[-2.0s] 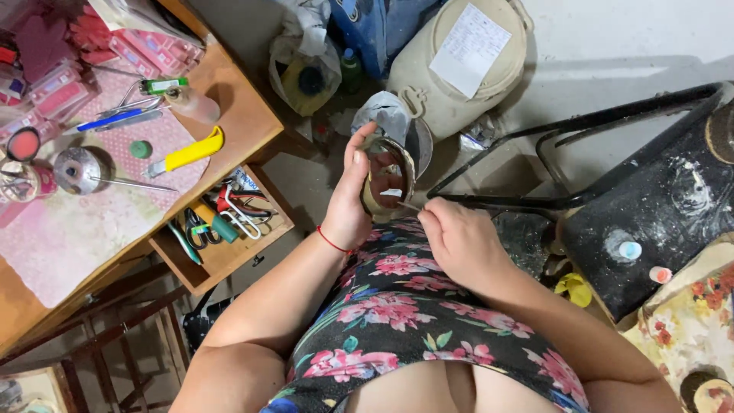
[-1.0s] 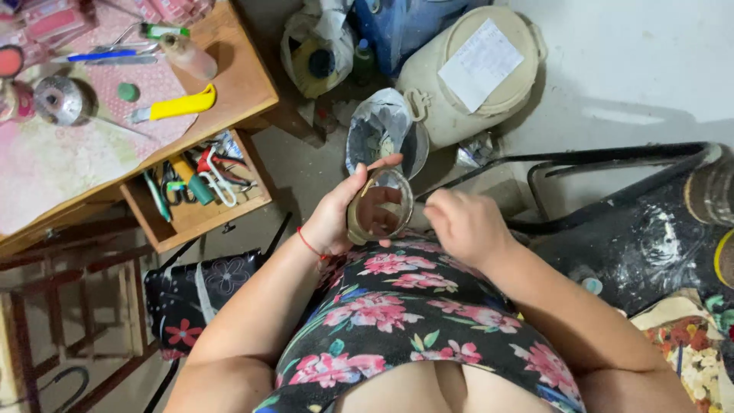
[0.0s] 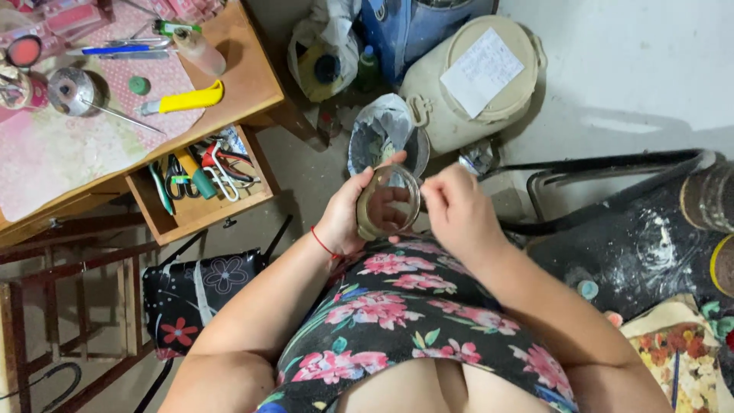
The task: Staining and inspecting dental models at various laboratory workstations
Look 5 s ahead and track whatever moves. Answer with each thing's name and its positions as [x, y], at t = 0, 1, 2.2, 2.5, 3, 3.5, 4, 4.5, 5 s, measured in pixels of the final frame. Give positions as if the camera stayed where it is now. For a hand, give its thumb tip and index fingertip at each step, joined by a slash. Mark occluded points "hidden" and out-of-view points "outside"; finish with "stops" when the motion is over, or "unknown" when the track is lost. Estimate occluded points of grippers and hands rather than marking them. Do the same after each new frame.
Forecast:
brass flask ring: [389, 202] [398, 175] [405, 153] [395, 177] [521, 296] [607, 384] [553, 305] [569, 284] [570, 281]
metal scraping knife: [417, 184] hidden hidden hidden [656, 303] stops
blue paintbrush: hidden [673, 386] [673, 386] [673, 386] [673, 386] [673, 386] [655, 354] [625, 357] [607, 340]
left hand: [371, 169]/[403, 155] [410, 183]/[387, 127] [387, 160]/[398, 128] [390, 165]/[409, 165] [547, 274]/[542, 288] outside/[601, 333] [550, 290]/[567, 291] [556, 316]/[586, 251] [548, 320]/[589, 252]
right hand: [423, 186]/[433, 190] [384, 221]/[415, 181] [578, 219]/[586, 206] [635, 292]/[647, 273] [477, 309]/[564, 291] outside/[626, 347] [652, 380]/[654, 376] [609, 334]/[609, 328] [597, 317]/[594, 309]

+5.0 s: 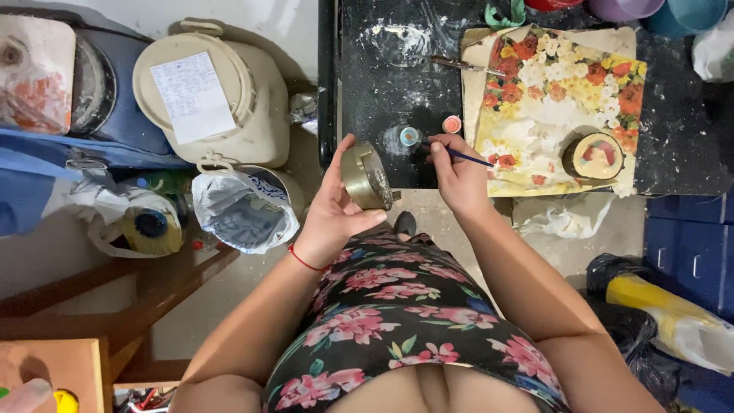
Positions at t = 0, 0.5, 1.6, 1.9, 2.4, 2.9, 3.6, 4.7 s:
brass flask ring: [366, 177] [375, 174] [421, 199] [419, 195] [415, 191] [441, 194] [378, 167] [402, 180]
blue paintbrush: [455, 153] [474, 175] [516, 232] [516, 224] [540, 224] [488, 214] [450, 146] [496, 217]
left hand: [389, 220]/[351, 139] [397, 219]/[364, 132] [439, 226]/[432, 163] [439, 219]/[427, 161] [439, 213]/[412, 157] [427, 232]/[437, 145] [385, 213]/[364, 138] [405, 222]/[402, 149]
right hand: [436, 143]/[430, 140] [465, 168]/[453, 165] [471, 200]/[451, 193] [476, 206]/[459, 203] [503, 200]/[478, 198] [419, 243]/[471, 169] [432, 144]/[429, 138] [454, 201]/[444, 207]

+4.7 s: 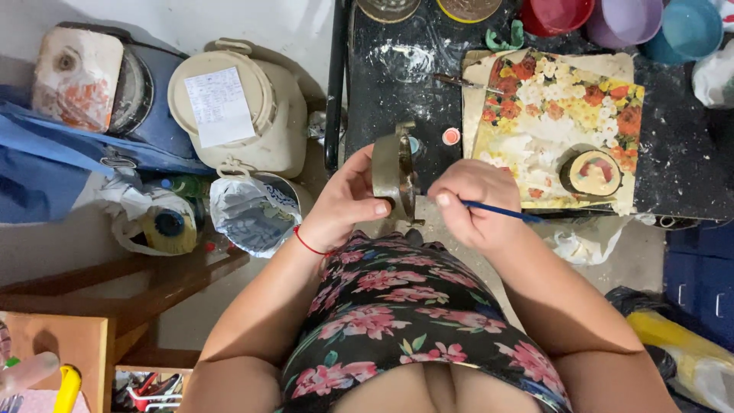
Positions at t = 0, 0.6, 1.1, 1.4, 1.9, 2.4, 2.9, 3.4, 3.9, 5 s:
brass flask ring: [393, 174] [396, 178] [396, 181] [396, 188] [397, 192] [393, 182] [423, 189] [363, 172] [367, 167] [391, 180]
blue paintbrush: [473, 204] [473, 201] [475, 234] [479, 244] [486, 221] [505, 216] [459, 195] [455, 157] [448, 153] [475, 197]
left hand: [393, 212]/[396, 147] [392, 211]/[396, 149] [401, 235]/[390, 137] [405, 240]/[392, 140] [409, 234]/[392, 150] [409, 217]/[383, 149] [391, 207]/[385, 122] [359, 201]/[358, 145] [355, 184]/[359, 136] [376, 184]/[393, 160]
right hand: [437, 191]/[430, 200] [445, 191]/[433, 178] [446, 222]/[435, 221] [444, 228]/[435, 227] [462, 213]/[449, 204] [481, 200]/[460, 198] [420, 237]/[439, 172] [435, 152]/[432, 144] [432, 147]/[430, 149] [426, 182]/[419, 187]

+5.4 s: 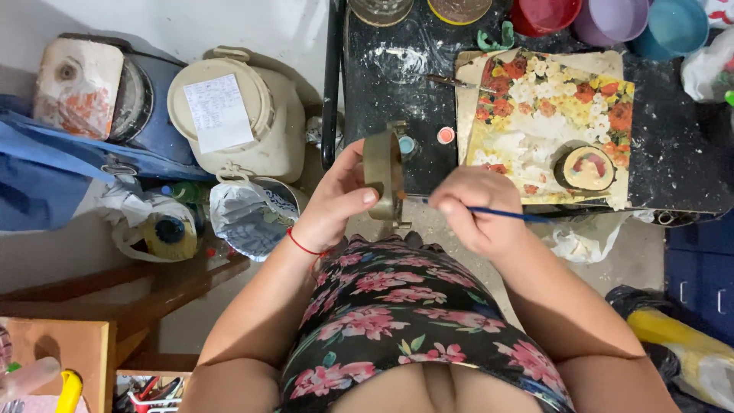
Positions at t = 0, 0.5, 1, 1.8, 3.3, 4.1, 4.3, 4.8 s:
brass flask ring: [384, 174] [391, 180] [388, 180] [464, 167] [660, 137] [703, 83] [705, 81] [709, 76]
blue paintbrush: [476, 210] [476, 226] [489, 229] [551, 272] outside outside outside outside
flask base with plaster dental model: [586, 169] [586, 169] [586, 169] [586, 169] [653, 136] [677, 102] [683, 94] [697, 74]
gray mixing bowl: hidden hidden hidden hidden outside outside outside [727, 170]
left hand: [377, 194]/[384, 142] [394, 226]/[385, 136] [391, 224]/[379, 143] [450, 205]/[462, 134] [636, 160]/[667, 113] [670, 102]/[701, 65] [666, 100]/[720, 45] [612, 166]/[620, 154]
right hand: [440, 202]/[433, 207] [436, 211]/[428, 219] [445, 217]/[436, 217] [537, 245]/[536, 238] [719, 157]/outside outside outside [717, 213]/[722, 200]

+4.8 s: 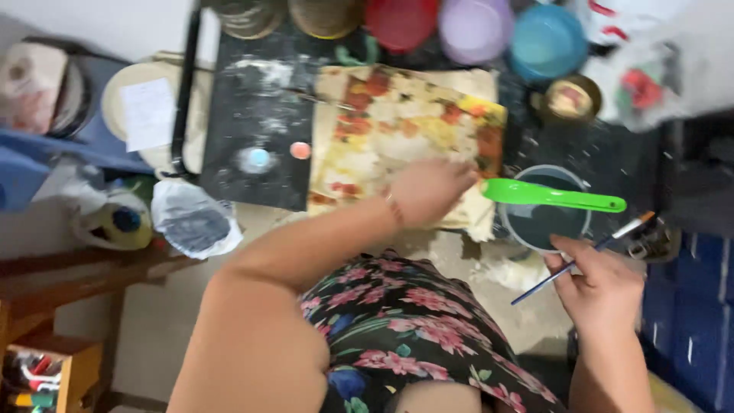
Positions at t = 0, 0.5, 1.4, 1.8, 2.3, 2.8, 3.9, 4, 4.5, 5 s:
brass flask ring: [570, 103] [570, 103] [570, 103] [570, 103] [570, 103] [570, 103] [556, 103] stops
blue paintbrush: [583, 257] [314, 143] [560, 36] [550, 30] [575, 29] [666, 121] [601, 116] [594, 117] [591, 314] outside
gray mixing bowl: [545, 209] [272, 118] [252, 116] [252, 116] [252, 116] [252, 116] [252, 116] [252, 116] [252, 116] hidden
green spatula: [550, 196] [264, 108] [249, 107] [249, 107] [249, 107] [249, 107] [249, 107] [249, 107] [249, 107] hidden
red bowl: [401, 21] [401, 21] [410, 14] [403, 13] [385, 13] stops
teal bowl: [547, 42] [547, 42] [547, 40] [546, 40] [545, 26] stops
purple bowl: [475, 29] [475, 29] [475, 29] [475, 29] [482, 32] [474, 19] [464, 17] stops
left hand: [461, 194]/[472, 181] [296, 230]/[301, 220] [417, 74]/outside [410, 53]/outside [485, 81]/outside [477, 55]/outside [386, 217]/[410, 179] [382, 221]/[404, 181] [388, 254]/[406, 238] [514, 391]/[529, 377]
right hand: [551, 254]/[555, 241] [306, 145]/[300, 133] [526, 81]/[534, 69] [536, 85]/[532, 67] [533, 69]/[545, 53] [613, 134]/[650, 94] [539, 129]/[590, 91] [540, 124]/[589, 85] [596, 291]/[615, 273] outside

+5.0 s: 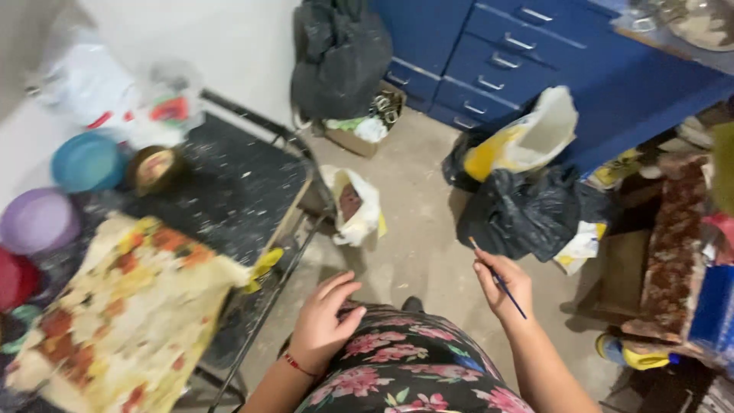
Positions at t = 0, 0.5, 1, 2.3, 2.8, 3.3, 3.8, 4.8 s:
blue paintbrush: [498, 278] [564, 230] [573, 100] outside outside outside outside outside
flask base with lower wax denture: hidden hidden hidden outside outside outside outside [428, 1]
left hand: [360, 307]/[360, 286] [467, 237]/[465, 217] [449, 115]/[447, 101] outside outside outside outside [404, 12]/outside
right hand: [476, 267]/[476, 255] [554, 210]/[545, 193] [561, 77]/[546, 70] outside outside outside outside outside

